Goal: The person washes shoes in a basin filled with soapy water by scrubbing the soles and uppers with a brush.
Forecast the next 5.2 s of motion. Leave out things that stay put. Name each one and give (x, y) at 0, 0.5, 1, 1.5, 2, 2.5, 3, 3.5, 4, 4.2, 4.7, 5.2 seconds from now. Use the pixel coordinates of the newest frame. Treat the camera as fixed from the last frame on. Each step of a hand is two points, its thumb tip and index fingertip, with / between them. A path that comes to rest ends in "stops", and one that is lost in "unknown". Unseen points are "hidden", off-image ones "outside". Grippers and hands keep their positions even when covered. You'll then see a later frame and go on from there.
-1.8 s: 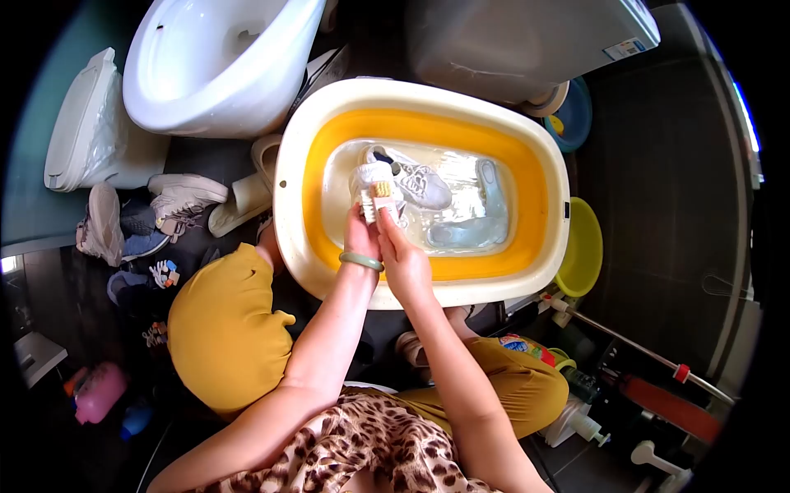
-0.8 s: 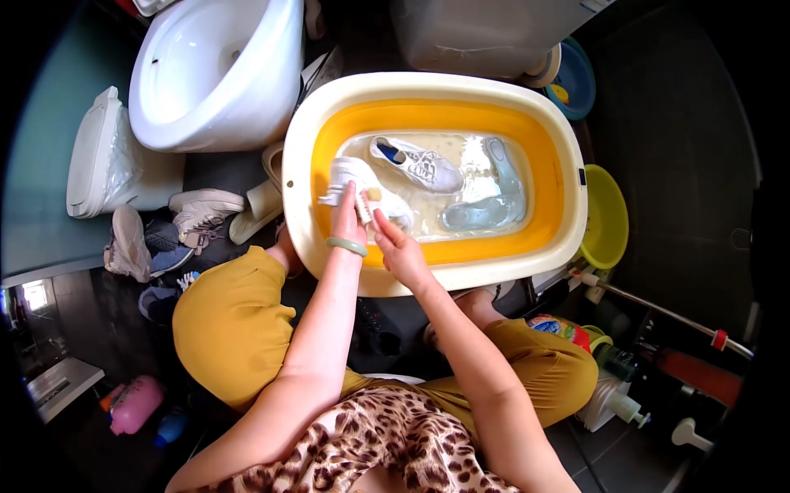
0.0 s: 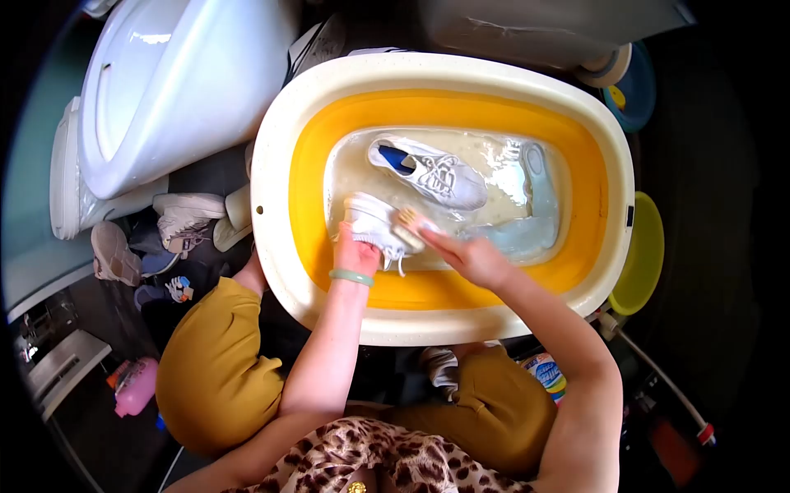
white lace-up sneaker: (380, 226) (380, 231) (380, 225) (378, 231) (377, 222) (414, 229) (401, 235) (427, 225) (493, 169) (510, 172) (486, 176) (479, 182)
pink-handled scrub brush: (417, 229) (370, 213) (485, 195) (482, 195) (413, 203) (415, 205) (448, 207) (541, 189) (578, 209) (584, 207) (582, 216) (599, 228)
left hand: (328, 202)/(350, 191) (326, 207)/(346, 196) (316, 199)/(337, 187) (319, 197)/(340, 186) (354, 196)/(362, 187) (365, 202)/(384, 202) (388, 190)/(403, 195) (440, 213)/(440, 206) (442, 179)/(442, 171) (518, 159)/(528, 141) (483, 168)/(512, 137) (470, 173)/(500, 141)
right hand: (428, 235)/(415, 219) (387, 217)/(367, 197) (484, 207)/(484, 183) (475, 202)/(485, 172) (422, 224)/(420, 190) (425, 221)/(422, 192) (460, 208)/(457, 189) (537, 193)/(540, 182) (575, 216)/(569, 202) (581, 214)/(574, 201) (580, 226)/(573, 212) (594, 238)/(588, 221)

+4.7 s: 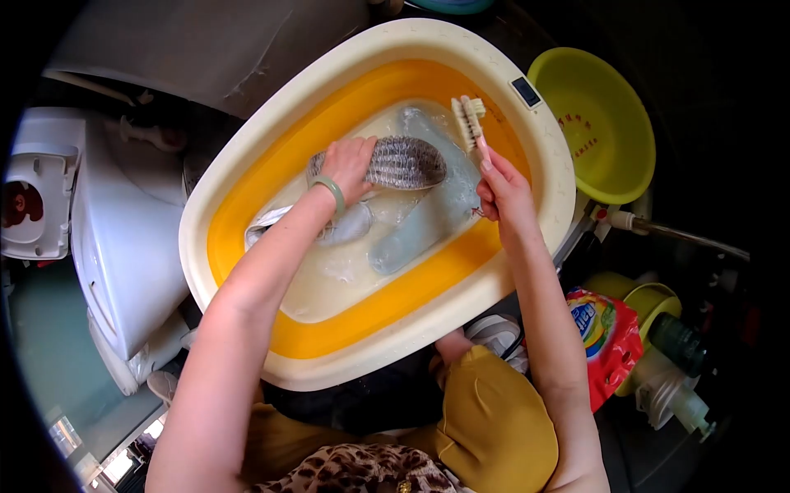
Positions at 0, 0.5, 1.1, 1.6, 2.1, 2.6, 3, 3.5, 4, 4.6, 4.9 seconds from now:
white lace-up sneaker: (383, 164) (388, 171) (383, 148) (383, 173) (383, 182) (385, 171) (388, 126) (384, 175) (384, 205) stops
pink-handled scrub brush: (473, 128) (504, 124) (508, 112) (502, 127) (509, 119) (507, 137) (518, 126) (519, 123) (454, 146) (424, 139) (410, 162)
left hand: (360, 165)/(361, 119) (364, 174)/(362, 128) (349, 159)/(340, 108) (354, 173)/(355, 134) (351, 153)/(347, 113) (375, 176)/(364, 120) (366, 146)/(353, 73) (367, 181)/(368, 128) (346, 180)/(371, 175) (367, 200)/(375, 210) (353, 194)/(361, 190)
right hand: (471, 143)/(466, 132) (501, 140)/(491, 126) (507, 135)/(495, 112) (503, 152)/(491, 139) (506, 143)/(490, 129) (505, 159)/(492, 143) (516, 155)/(503, 128) (517, 155)/(504, 138) (455, 158)/(457, 140) (423, 142)/(423, 114) (421, 171)/(401, 148)

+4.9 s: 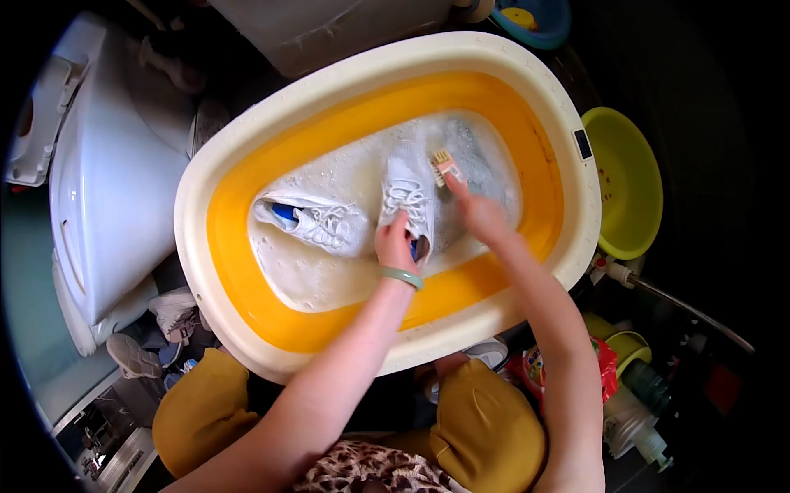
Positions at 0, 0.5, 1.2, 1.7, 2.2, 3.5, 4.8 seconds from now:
white lace-up sneaker: (406, 203) (411, 194) (405, 202) (407, 207) (391, 210) (429, 206) (415, 215)
pink-handled scrub brush: (448, 173) (399, 188) (403, 200) (430, 162) (441, 156) (406, 220) (427, 184)
left hand: (389, 190)/(395, 188) (376, 174)/(393, 165) (375, 173)/(392, 166) (379, 181)/(389, 173) (367, 185)/(378, 175) (377, 187)/(400, 182) (365, 186)/(398, 184)
right hand: (457, 185)/(443, 157) (414, 196)/(399, 175) (411, 211)/(400, 189) (445, 165)/(441, 140) (454, 162)/(456, 141) (414, 224)/(404, 205) (431, 194)/(417, 172)

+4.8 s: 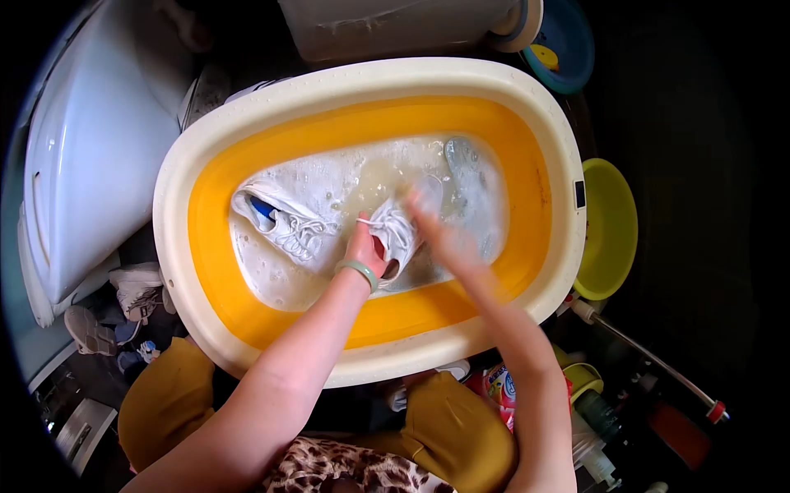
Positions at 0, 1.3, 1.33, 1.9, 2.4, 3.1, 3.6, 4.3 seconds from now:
white lace-up sneaker: (396, 230) (399, 221) (398, 220) (386, 220) (370, 222) (372, 212) (364, 208) (357, 208)
pink-handled scrub brush: (413, 201) (400, 224) (402, 209) (417, 180) (404, 181) (372, 251) (369, 219) (415, 175)
left hand: (351, 193)/(384, 195) (340, 189)/(378, 190) (343, 188)/(378, 188) (363, 197)/(372, 195) (344, 190)/(364, 188) (339, 193)/(364, 189) (334, 193)/(358, 189) (320, 189)/(345, 182)
right hand: (415, 212)/(406, 188) (402, 239)/(396, 216) (403, 228)/(396, 205) (411, 189)/(405, 165) (402, 189)/(394, 160) (376, 262)/(363, 237) (381, 232)/(365, 204) (408, 182)/(402, 158)

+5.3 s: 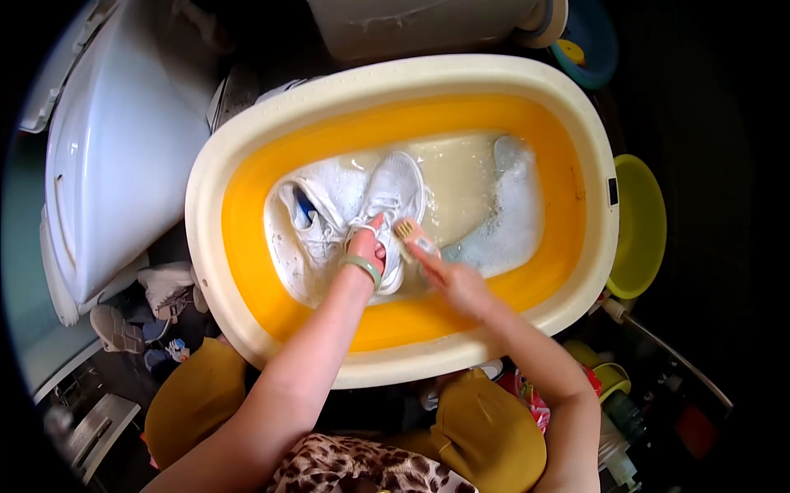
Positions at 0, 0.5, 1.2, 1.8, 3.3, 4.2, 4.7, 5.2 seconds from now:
white lace-up sneaker: (389, 216) (382, 216) (377, 216) (378, 213) (389, 207) (414, 208) (396, 202) (396, 211)
pink-handled scrub brush: (415, 240) (409, 211) (407, 231) (479, 178) (461, 158) (407, 205) (477, 169) (488, 181)
left hand: (371, 195)/(365, 205) (365, 198)/(361, 202) (357, 201)/(362, 199) (375, 201)/(370, 195) (382, 201)/(375, 193) (372, 185)/(392, 175) (377, 187)/(391, 184) (407, 211)/(396, 193)
right hand: (416, 247)/(403, 224) (417, 227)/(401, 203) (402, 241)/(390, 215) (464, 189)/(475, 157) (456, 176)/(442, 149) (415, 216)/(412, 188) (469, 187)/(473, 157) (478, 195)/(484, 168)

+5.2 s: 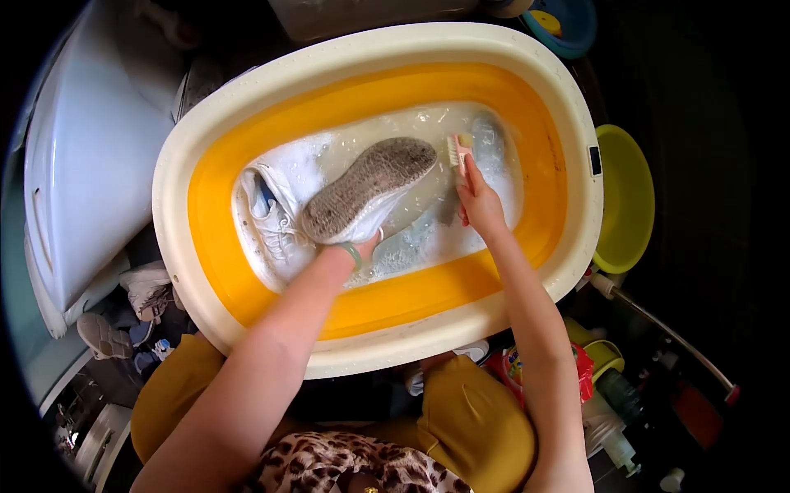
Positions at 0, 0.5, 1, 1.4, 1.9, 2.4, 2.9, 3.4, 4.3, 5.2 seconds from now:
white lace-up sneaker: (367, 191) (340, 159) (360, 170) (359, 151) (356, 161) (386, 143) (369, 163) (378, 165) (386, 181) (355, 194)
pink-handled scrub brush: (462, 154) (468, 159) (464, 160) (462, 157) (464, 157) (472, 151) (408, 176) (473, 156) (416, 137) (436, 149)
left hand: (377, 189)/(366, 172) (336, 173)/(353, 146) (370, 169)/(363, 156) (362, 169)/(352, 160) (366, 174)/(358, 155) (365, 131)/(364, 151) (320, 142)/(346, 138) (331, 128)/(363, 127) (350, 150)/(368, 148) (353, 177)/(356, 169)
right hand: (451, 169)/(457, 141) (464, 160)/(475, 135) (460, 167)/(471, 143) (460, 165)/(469, 143) (459, 163)/(469, 140) (465, 159)/(476, 134) (418, 171)/(415, 136) (474, 162)/(479, 142) (420, 151)/(412, 127) (436, 158)/(431, 135)

